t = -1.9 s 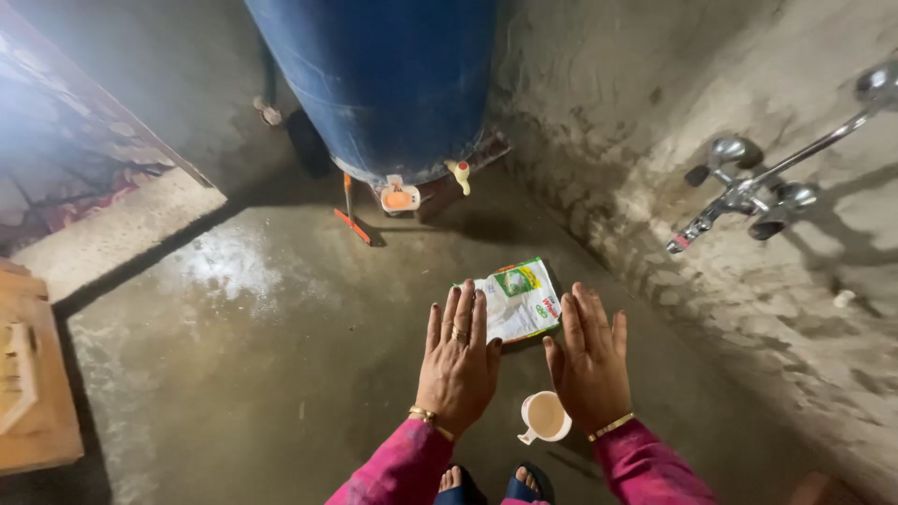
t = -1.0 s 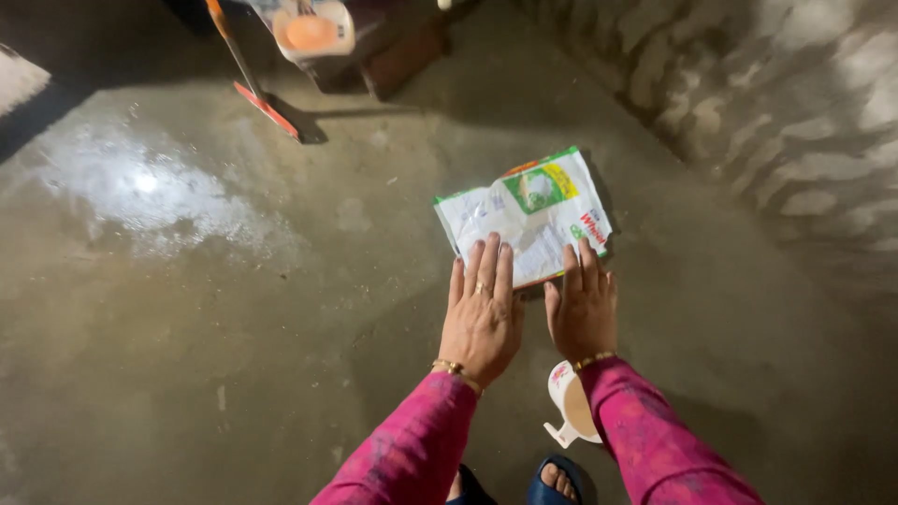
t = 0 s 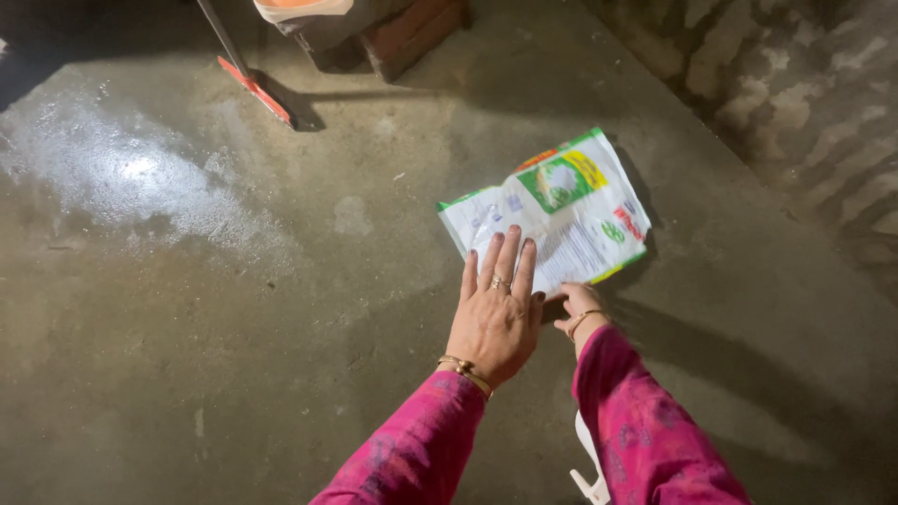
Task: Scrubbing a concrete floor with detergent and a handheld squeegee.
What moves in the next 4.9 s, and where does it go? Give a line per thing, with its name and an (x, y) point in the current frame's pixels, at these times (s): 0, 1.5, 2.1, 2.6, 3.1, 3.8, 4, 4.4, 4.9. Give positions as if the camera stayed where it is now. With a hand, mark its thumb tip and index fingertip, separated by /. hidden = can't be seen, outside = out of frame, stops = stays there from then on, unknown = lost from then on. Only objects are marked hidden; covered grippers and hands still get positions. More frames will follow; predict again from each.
white and green detergent packet: (547, 217) (423, 396) hidden hidden hidden hidden hidden hidden hidden
right hand: (563, 283)/(566, 279) (666, 415)/(670, 404) unknown

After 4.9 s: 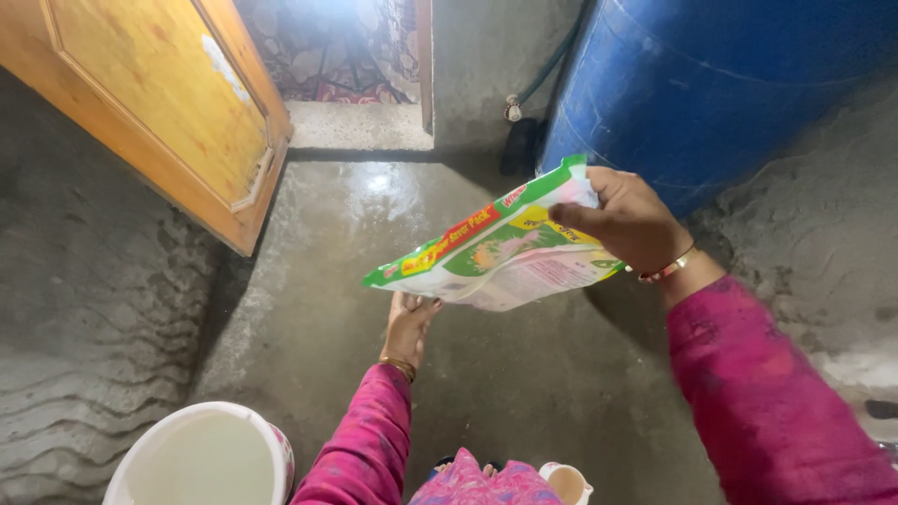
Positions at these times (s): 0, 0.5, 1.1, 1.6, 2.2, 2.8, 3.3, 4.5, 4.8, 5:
white and green detergent packet: (505, 252) (479, 243) (471, 233) (500, 210) (516, 194) (524, 185) (515, 183) (439, 255) (437, 271) (444, 262)
left hand: (437, 303)/(413, 269) (403, 294)/(397, 278) (376, 248)/(364, 234) (417, 207)/(387, 186) (447, 196)/(410, 158) (451, 188)/(407, 156) (438, 185)/(398, 153) (378, 285)/(315, 277) (390, 283)/(378, 266) (394, 285)/(391, 268)
right hand: (554, 210)/(549, 206) (658, 148)/(636, 147) (571, 259)/(561, 240) (563, 279)/(555, 270) (544, 266)/(530, 256) (538, 273)/(525, 264) (542, 272)/(529, 263) (540, 244)/(519, 234) (507, 255)/(495, 256) (510, 260)/(493, 257)

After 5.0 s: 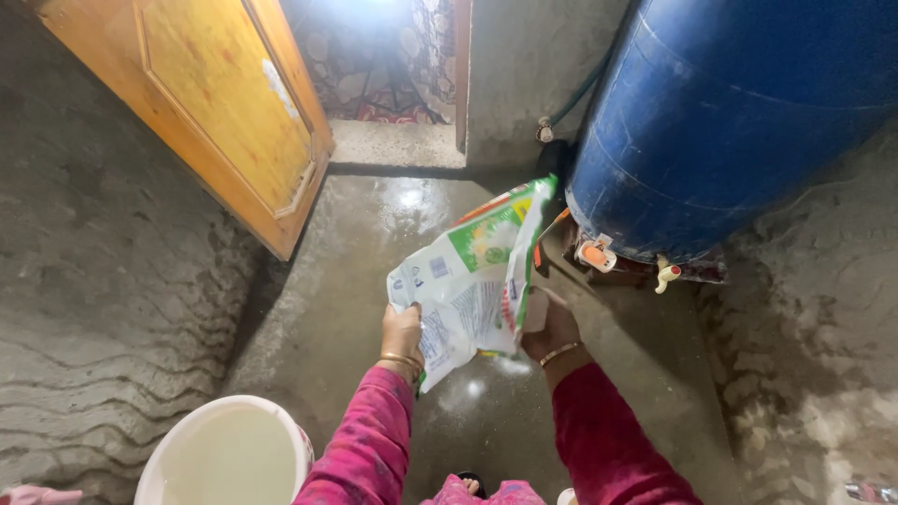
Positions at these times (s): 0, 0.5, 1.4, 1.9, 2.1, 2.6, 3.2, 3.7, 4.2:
white and green detergent packet: (470, 285) (449, 290) (473, 294) (516, 280) (515, 278) (502, 266) (473, 280) (435, 297) (344, 338)
left hand: (420, 303)/(418, 286) (397, 311)/(394, 306) (424, 317)/(375, 307) (491, 380)/(477, 305) (499, 350)/(482, 304) (472, 323)/(470, 292) (443, 309)/(451, 296) (410, 334)/(420, 320) (326, 396)/(338, 372)
right hand: (536, 288)/(519, 284) (549, 272)/(538, 274) (539, 287)/(530, 279) (523, 276)/(517, 269) (521, 278)/(513, 272) (509, 264)/(502, 262) (517, 281)/(513, 284) (481, 293)/(468, 294) (396, 329)/(383, 334)

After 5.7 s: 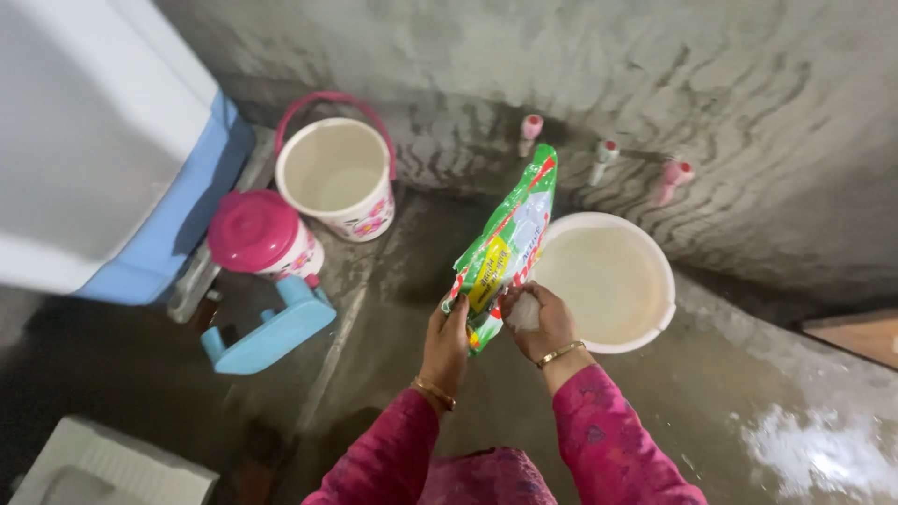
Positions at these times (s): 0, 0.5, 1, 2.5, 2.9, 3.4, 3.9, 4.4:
white and green detergent packet: (505, 250) (429, 263) (410, 261) (427, 303) stops
left hand: (462, 301)/(474, 294) (384, 294)/(392, 287) (373, 296)/(374, 284) (371, 283)/(353, 264) (407, 278)/(420, 274) (497, 305)/(515, 308) (666, 394)/(683, 411) (769, 451)/(784, 474)
right hand: (528, 283)/(520, 284) (449, 281)/(447, 285) (411, 276)/(409, 280) (408, 281)/(405, 284) (436, 277)/(429, 277) (596, 365)/(591, 372) outside outside

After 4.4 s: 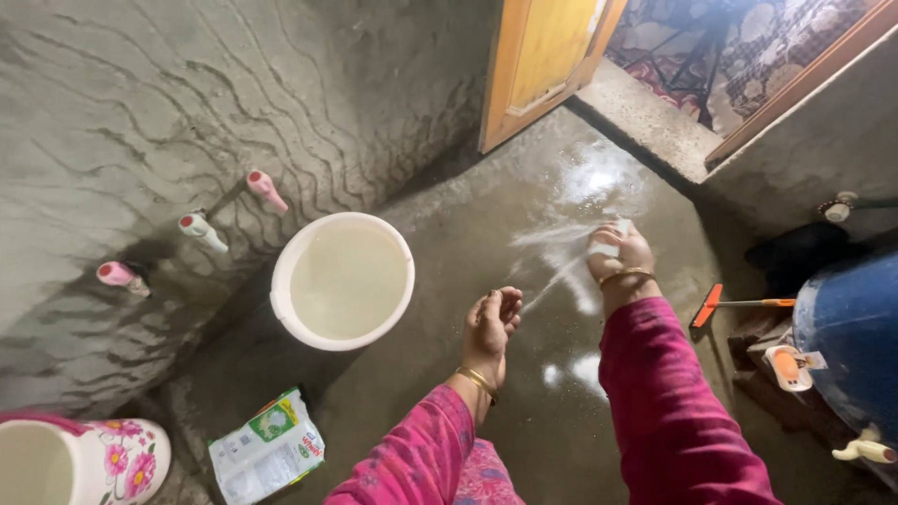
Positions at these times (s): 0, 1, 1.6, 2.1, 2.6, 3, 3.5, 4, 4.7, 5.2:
left hand: (493, 292)/(514, 291) (433, 173)/(450, 173) (462, 168)/(478, 170) (529, 146)/(544, 150) (591, 141)/(606, 144) (624, 144)/(639, 148) (672, 146)/(688, 153) (711, 188)/(727, 198) (791, 271)/(804, 287) (836, 370)/(850, 389)
right hand: (629, 221)/(618, 217) (511, 103)/(505, 100) (562, 90)/(556, 90) (627, 42)/(623, 37) (742, 55)/(740, 53) (812, 143)/(811, 141) (821, 203)/(823, 198) (834, 265)/(840, 261) (882, 341)/(881, 334) outside

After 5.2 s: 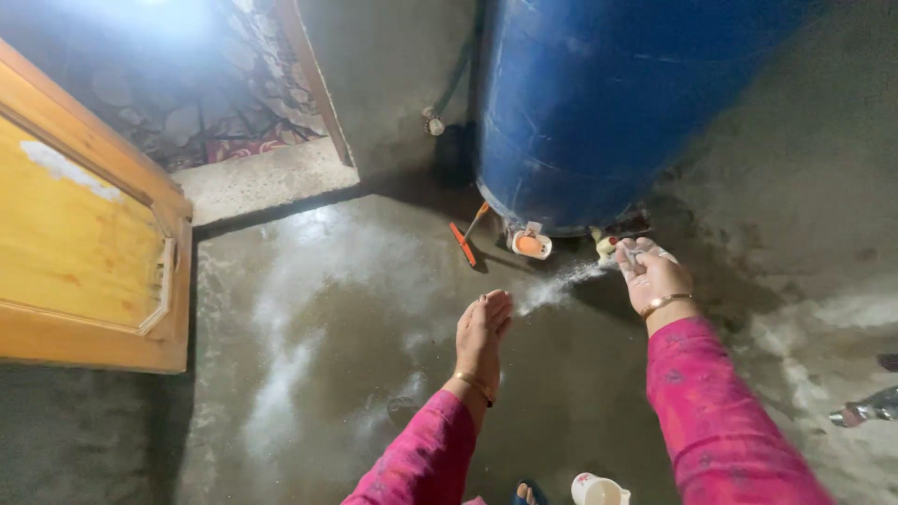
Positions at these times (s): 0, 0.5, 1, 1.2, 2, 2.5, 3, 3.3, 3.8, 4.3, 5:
small white plastic mug: (600, 492) (600, 492) (600, 492) (600, 492) (600, 492) (600, 492) (600, 492) (587, 467) (576, 468) (493, 495) outside
left hand: (480, 299)/(502, 293) (543, 333)/(561, 326) (547, 392)/(565, 382) (521, 426)/(541, 411) outside outside (555, 474)/(564, 470) (549, 451)/(558, 450) (536, 462)/(545, 460) outside outside
right hand: (630, 252)/(629, 242) (761, 319)/(768, 305) (688, 390)/(687, 385) (630, 418)/(628, 411) (531, 496)/(526, 476) outside (618, 491)/(621, 485) (613, 479)/(617, 479) (605, 479)/(611, 477) (530, 480)/(532, 481) outside

